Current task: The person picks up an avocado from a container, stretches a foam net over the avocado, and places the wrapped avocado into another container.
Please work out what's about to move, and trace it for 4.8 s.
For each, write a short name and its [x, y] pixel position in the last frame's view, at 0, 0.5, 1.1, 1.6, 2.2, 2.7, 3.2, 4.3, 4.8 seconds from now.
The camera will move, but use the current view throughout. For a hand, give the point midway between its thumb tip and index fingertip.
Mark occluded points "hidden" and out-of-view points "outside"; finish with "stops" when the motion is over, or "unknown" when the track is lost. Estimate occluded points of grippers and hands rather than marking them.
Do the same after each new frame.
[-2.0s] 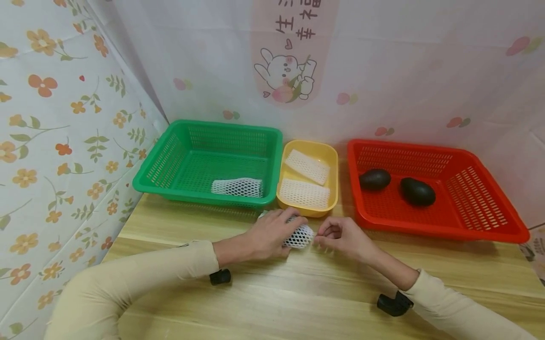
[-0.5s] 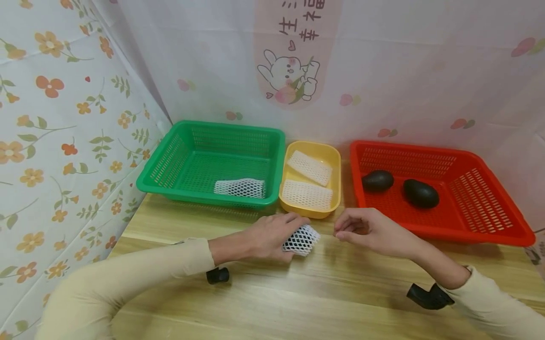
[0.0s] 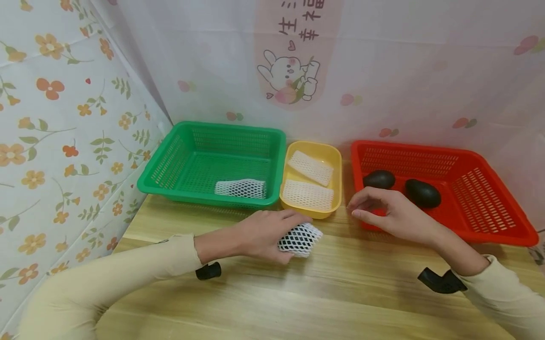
avocado wrapped in white foam net: [294, 239] [277, 220] [250, 187] [231, 167] [213, 167] [197, 172] [190, 175] [197, 184] [195, 183]
left hand: [305, 239] [290, 222] [262, 187] [245, 167] [223, 168] [206, 173] [200, 176] [210, 183] [260, 174]
right hand: [356, 214] [365, 204] [376, 199] [389, 199] [406, 200] [424, 200] [439, 193] [433, 191] [426, 195]

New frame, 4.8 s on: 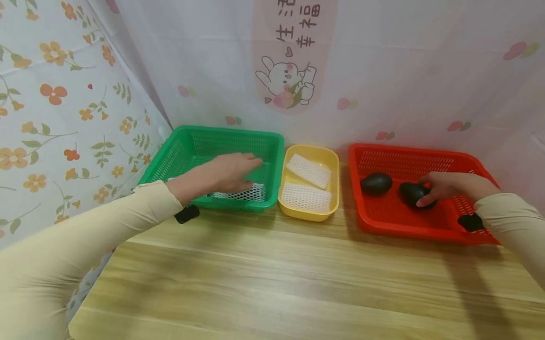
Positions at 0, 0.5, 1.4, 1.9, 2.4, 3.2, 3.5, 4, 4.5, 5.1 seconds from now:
large dark avocado: [416, 195] [416, 196] [418, 191] [419, 179] [402, 177] [368, 199] [348, 217] [325, 258] stops
left hand: [258, 177] [297, 211] [298, 209] [297, 209] [298, 209] [298, 210] [298, 210] [298, 210] [299, 210] [307, 213]
right hand: [423, 197] [422, 200] [423, 194] [422, 183] [407, 182] [370, 206] [353, 223] [332, 259] [332, 264] [332, 264]

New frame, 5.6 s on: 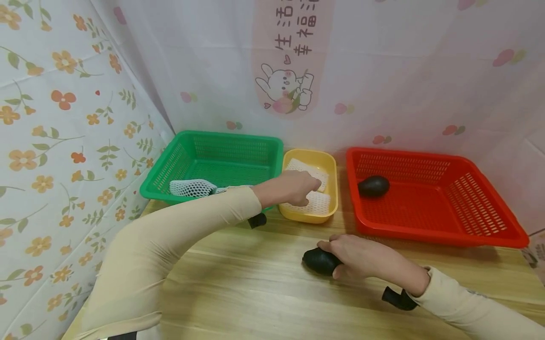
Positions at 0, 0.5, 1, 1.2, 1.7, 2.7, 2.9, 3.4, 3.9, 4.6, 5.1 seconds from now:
white foam net sleeve: [312, 203] [312, 203] [315, 204] [316, 201] [324, 186] [287, 228] [284, 236] [280, 243] [268, 256] [255, 266] [272, 258]
left hand: [313, 198] [310, 198] [314, 201] [316, 198] [318, 186] [281, 231] [284, 234] [286, 248] [284, 249] [280, 250] [291, 244]

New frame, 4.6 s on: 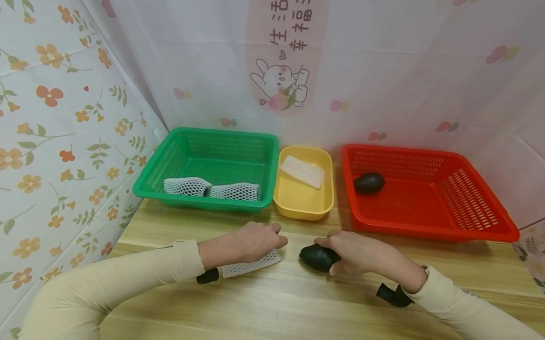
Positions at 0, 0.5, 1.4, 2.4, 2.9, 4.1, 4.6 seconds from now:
large dark avocado: [319, 257] [319, 257] [319, 254] [307, 246] [304, 245] [300, 238] [298, 237]
white foam net sleeve: [252, 263] [268, 256] [282, 246] [279, 246] [279, 244] [279, 239] [279, 238]
left hand: [277, 248] [288, 242] [289, 242] [289, 243] [288, 241] stops
right hand: [326, 262] [326, 261] [325, 257] [312, 253] [309, 248] [307, 241] [306, 241]

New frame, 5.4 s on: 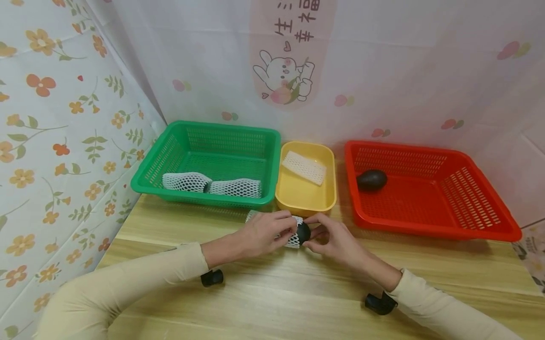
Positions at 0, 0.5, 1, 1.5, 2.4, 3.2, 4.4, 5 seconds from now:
large dark avocado: [298, 232] [295, 233] [293, 232] [292, 233] stops

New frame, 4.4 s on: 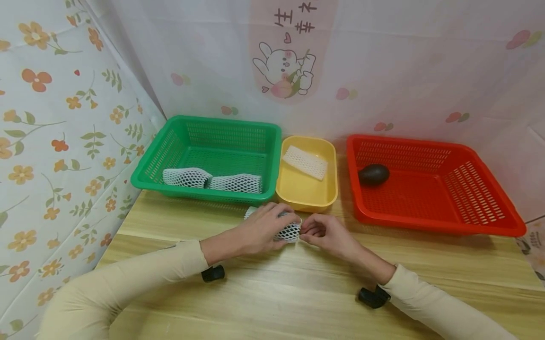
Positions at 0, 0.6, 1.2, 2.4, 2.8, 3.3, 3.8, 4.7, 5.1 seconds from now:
large dark avocado: [285, 230] [289, 229] [310, 230] [308, 231] [306, 229] [306, 229] [308, 230] [296, 235] [284, 224]
white foam net sleeve: [284, 230] [288, 229] [308, 230] [305, 231] [302, 229] [302, 229] [307, 230] [296, 235] [285, 224]
left hand: [298, 234] [301, 232] [322, 233] [311, 233] [295, 229] [289, 227] [314, 232] [303, 234] [291, 223]
right hand: [304, 235] [306, 234] [328, 234] [334, 236] [339, 238] [333, 237] [327, 235] [353, 223] [369, 202]

